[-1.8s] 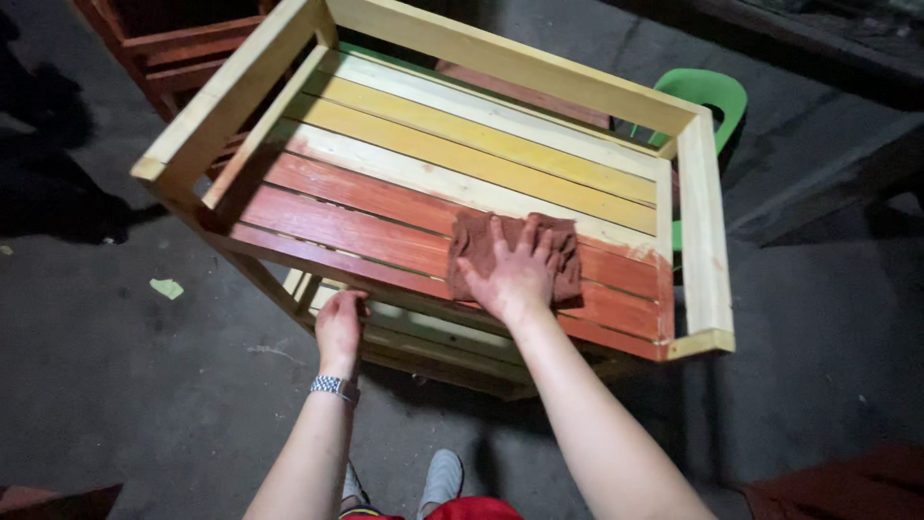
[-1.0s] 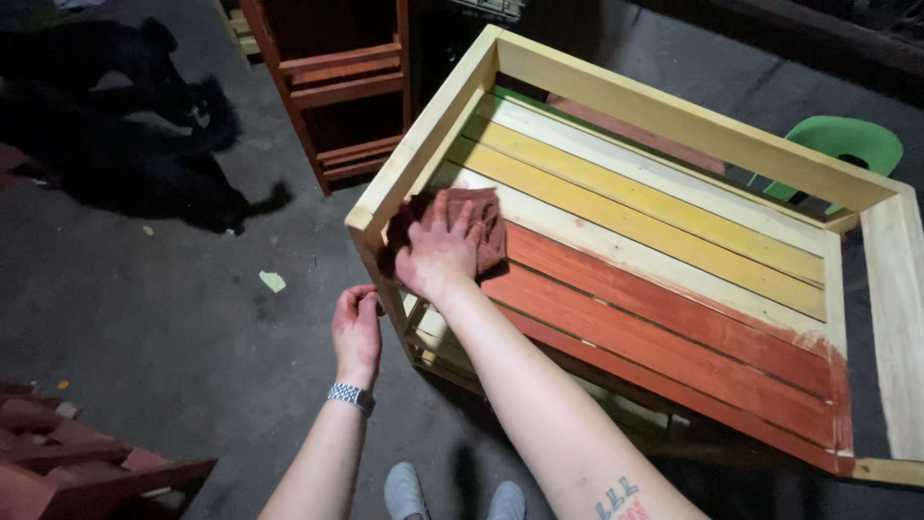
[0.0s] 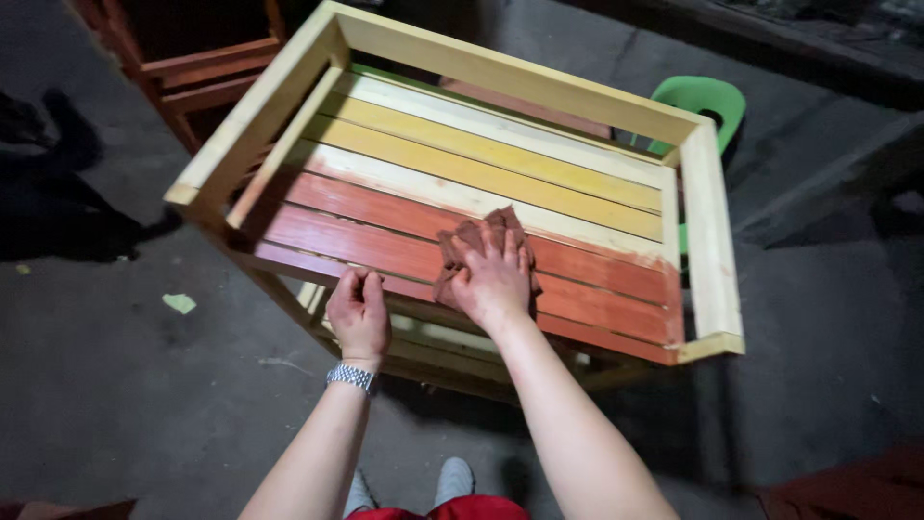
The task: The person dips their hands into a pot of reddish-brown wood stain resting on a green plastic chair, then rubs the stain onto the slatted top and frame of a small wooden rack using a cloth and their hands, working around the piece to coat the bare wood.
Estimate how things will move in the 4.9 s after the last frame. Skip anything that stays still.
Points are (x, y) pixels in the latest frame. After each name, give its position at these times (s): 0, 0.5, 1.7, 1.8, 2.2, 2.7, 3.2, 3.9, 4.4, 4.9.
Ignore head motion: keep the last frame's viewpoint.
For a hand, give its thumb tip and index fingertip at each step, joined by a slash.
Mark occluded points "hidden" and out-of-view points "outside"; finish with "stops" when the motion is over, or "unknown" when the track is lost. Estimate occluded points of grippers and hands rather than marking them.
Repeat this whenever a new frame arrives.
reddish-brown staining cloth: (487, 257) (619, 297) (694, 284) (689, 281) (669, 241) (657, 183) (650, 158) (614, 130) (608, 177) (627, 288)
left hand: (373, 276)/(375, 280) (455, 285)/(456, 290) (633, 300)/(632, 293) (650, 296)/(647, 292) (615, 241)/(641, 244) (598, 205)/(612, 209) (615, 210)/(621, 221) (585, 228)/(591, 229) (565, 259)/(572, 254) (564, 284)/(566, 277)
right hand: (464, 273)/(458, 238) (594, 306)/(599, 273) (671, 312)/(715, 261) (671, 312)/(710, 258) (649, 270)/(688, 224) (634, 205)/(675, 162) (634, 163)/(665, 129) (606, 126)/(609, 105) (603, 166)/(609, 140) (597, 313)/(624, 254)

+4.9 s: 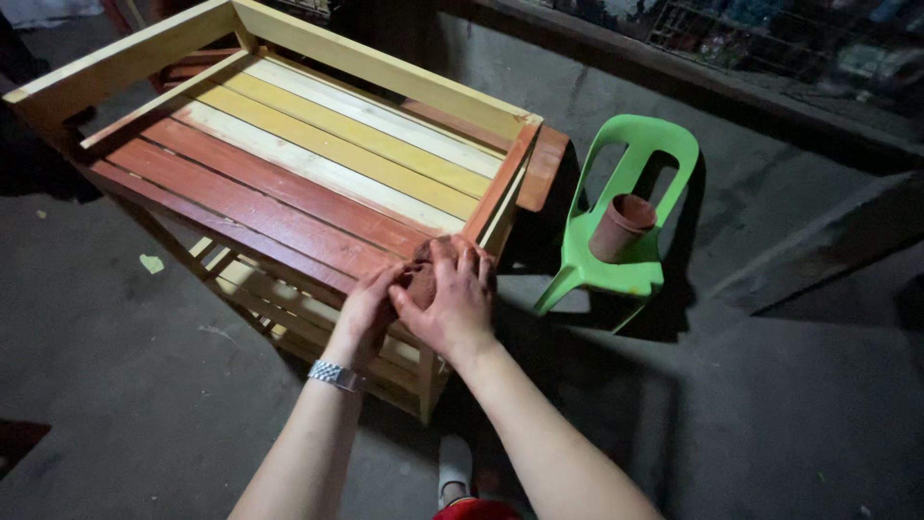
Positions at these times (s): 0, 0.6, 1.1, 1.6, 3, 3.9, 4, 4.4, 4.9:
reddish-brown staining cloth: (436, 274) (438, 320) (499, 305) (412, 280) (498, 152) (451, 265) (451, 273) (458, 273) (465, 308)
left hand: (398, 270)/(412, 268) (439, 300)/(443, 266) (406, 229)/(414, 218) (389, 280)/(404, 266) (384, 283)/(404, 276) (377, 258)/(418, 254) (373, 261)/(420, 258) (387, 241)/(438, 251) (405, 259)/(438, 257)
right hand: (400, 293)/(437, 240) (437, 336)/(469, 297) (513, 293)/(492, 274) (415, 277)/(402, 279) (496, 146)/(494, 150) (450, 276)/(437, 284) (446, 289)/(439, 289) (425, 300)/(438, 274) (439, 320)/(444, 298)

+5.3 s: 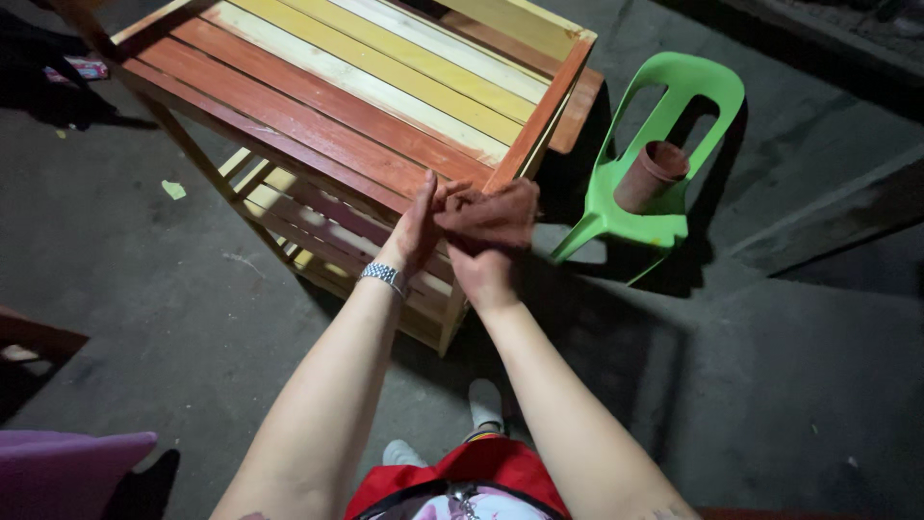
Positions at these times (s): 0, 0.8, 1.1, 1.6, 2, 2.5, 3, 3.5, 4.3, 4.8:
reddish-brown staining cloth: (491, 218) (514, 239) (493, 253) (504, 168) (485, 188) (517, 126) (530, 75) (545, 64) (555, 79) (567, 99)
left hand: (426, 172)/(473, 183) (418, 172)/(472, 186) (422, 170)/(475, 188) (422, 173)/(474, 195) (422, 159)/(457, 180) (446, 156)/(471, 201) (491, 105)/(474, 126) (511, 111)/(496, 119) (546, 74)/(531, 57) (566, 88)/(550, 65)
right hand: (443, 224)/(467, 198) (470, 232)/(479, 226) (465, 249)/(479, 232) (472, 196)/(495, 201) (472, 187)/(468, 175) (508, 116)/(509, 110) (524, 72)/(529, 54) (542, 62)/(546, 52) (568, 34)/(549, 34) (589, 53)/(561, 49)

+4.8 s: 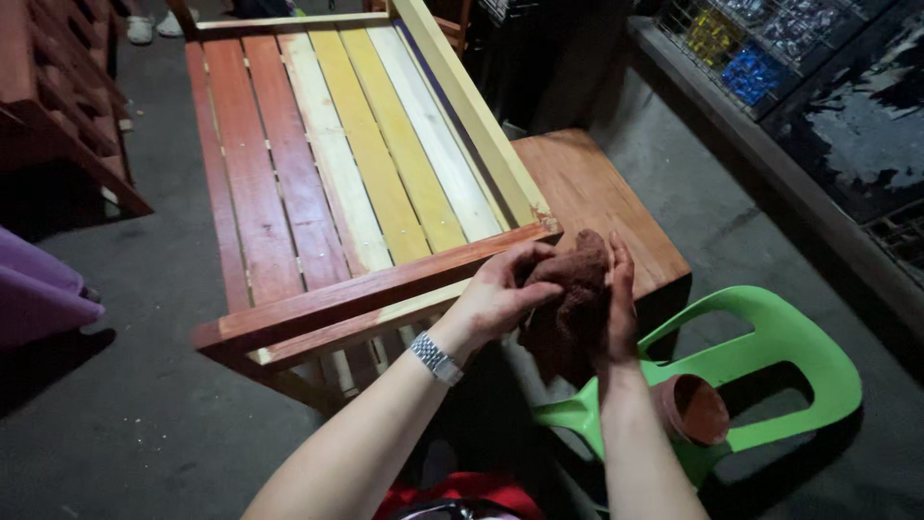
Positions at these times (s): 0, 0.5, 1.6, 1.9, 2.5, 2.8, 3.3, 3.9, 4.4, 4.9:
reddish-brown staining cloth: (569, 300) (541, 220) (320, 280) (467, 235) (521, 218) (559, 239) (511, 240) (495, 273) (510, 238) (351, 296)
left hand: (559, 291)/(564, 256) (338, 242)/(351, 217) (215, 293)/(246, 292) (189, 298)/(211, 285) (385, 291)/(386, 281) (417, 309)/(403, 309) (420, 319)/(412, 315) (436, 332)/(416, 336) (383, 341)/(361, 355) (326, 366)/(315, 365)
right hand: (627, 268)/(605, 244) (522, 237)/(545, 194) (310, 321)/(287, 265) (455, 260)/(453, 211) (515, 228)/(528, 192) (546, 240)/(586, 214) (495, 245)/(526, 226) (480, 286)/(505, 247) (498, 233)/(535, 216) (328, 298)/(367, 263)

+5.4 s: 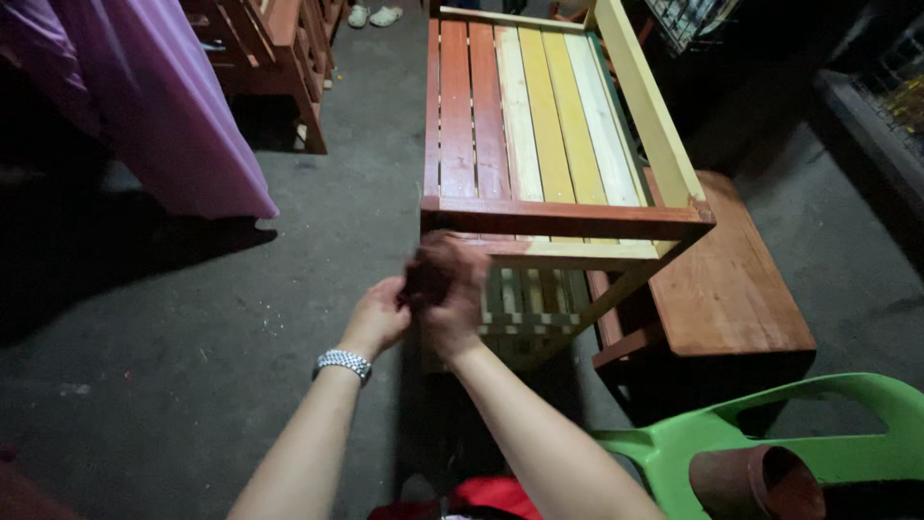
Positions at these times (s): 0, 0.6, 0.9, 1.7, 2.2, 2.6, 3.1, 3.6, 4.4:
reddish-brown staining cloth: (433, 270) (464, 237) (415, 244) (685, 251) (588, 250) (392, 239) (443, 259) (696, 268) (704, 213)
left hand: (413, 300)/(414, 280) (410, 296)/(409, 278) (416, 304)/(413, 289) (476, 316)/(465, 315) (460, 313)/(445, 317) (373, 284)/(394, 281) (408, 295)/(412, 281) (525, 293)/(526, 284) (569, 279)/(551, 284)
right hand: (413, 287)/(437, 251) (446, 240)/(481, 210) (404, 273)/(411, 218) (664, 252)/(714, 241) (569, 247)/(615, 231) (376, 262)/(406, 209) (446, 264)/(480, 226) (688, 257)/(746, 238) (694, 236)/(691, 199)

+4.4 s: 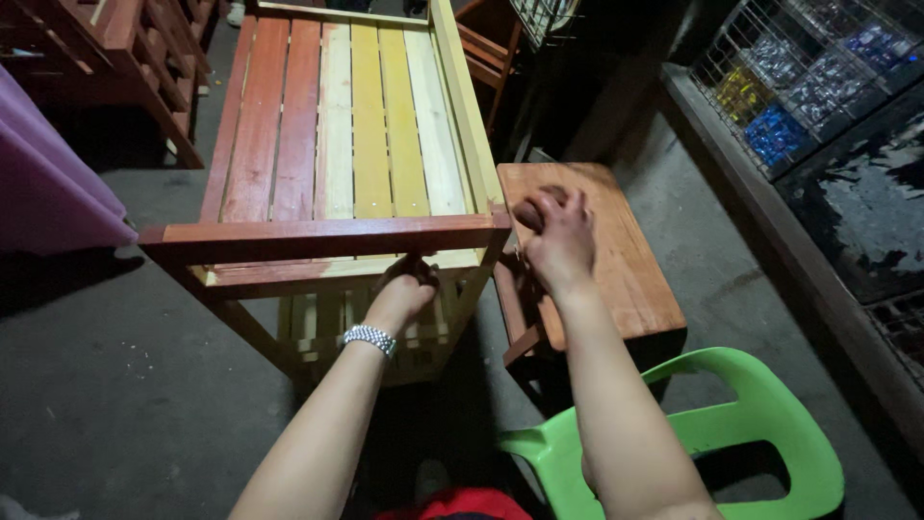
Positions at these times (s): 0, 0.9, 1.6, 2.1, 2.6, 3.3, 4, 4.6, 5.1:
reddish-brown staining cloth: (539, 211) (520, 220) (520, 230) (511, 223) (439, 225) (567, 220) (492, 305) (495, 303) (503, 212)
left hand: (436, 287)/(423, 293) (441, 270)/(432, 264) (428, 245)/(439, 246) (447, 286)/(452, 264) (409, 298)/(397, 310) (408, 302)/(396, 323) (477, 280)/(480, 267) (477, 275)/(480, 246) (367, 263)/(366, 250)
right hand: (532, 235)/(524, 198) (510, 252)/(495, 210) (513, 256)/(499, 219) (496, 264)/(507, 201) (431, 252)/(432, 205) (561, 246)/(555, 216) (522, 286)/(521, 260) (504, 284)/(485, 251) (479, 220)/(512, 188)

